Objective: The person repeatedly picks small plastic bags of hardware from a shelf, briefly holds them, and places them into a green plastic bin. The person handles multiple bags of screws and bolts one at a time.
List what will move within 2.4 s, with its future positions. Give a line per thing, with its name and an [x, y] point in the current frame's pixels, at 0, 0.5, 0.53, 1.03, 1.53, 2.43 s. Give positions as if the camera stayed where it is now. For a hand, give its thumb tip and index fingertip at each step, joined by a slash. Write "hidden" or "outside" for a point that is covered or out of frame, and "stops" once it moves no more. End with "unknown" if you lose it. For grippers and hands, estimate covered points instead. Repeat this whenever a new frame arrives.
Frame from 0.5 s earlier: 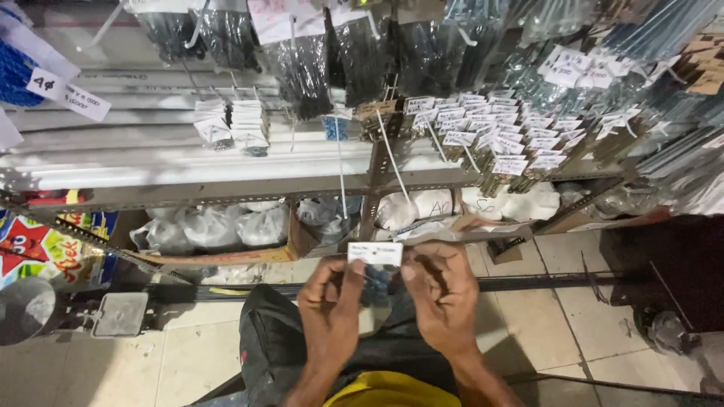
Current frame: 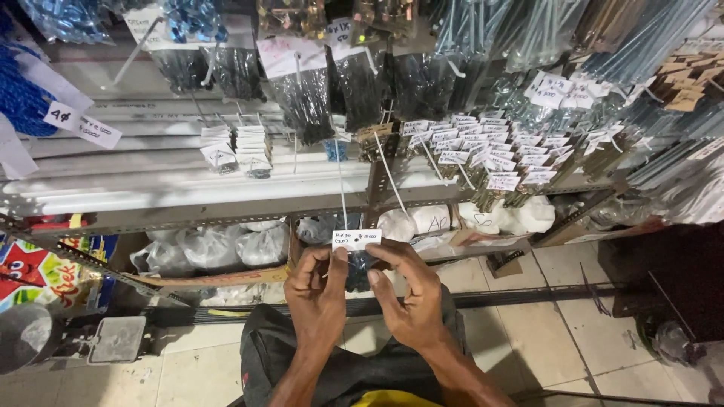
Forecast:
small bag of blue screws with white label: [358, 258] [348, 256] [335, 250] [292, 191] [297, 160] hidden
left hand: [341, 255]/[349, 262] [329, 252]/[334, 257] [316, 247]/[323, 254] [275, 183]/[285, 196] [282, 149]/[288, 171] [450, 312]/[442, 313]
right hand: [373, 275]/[369, 250] [384, 288]/[379, 258] [383, 290]/[377, 261] [377, 297]/[364, 285] [372, 307]/[361, 308] outside

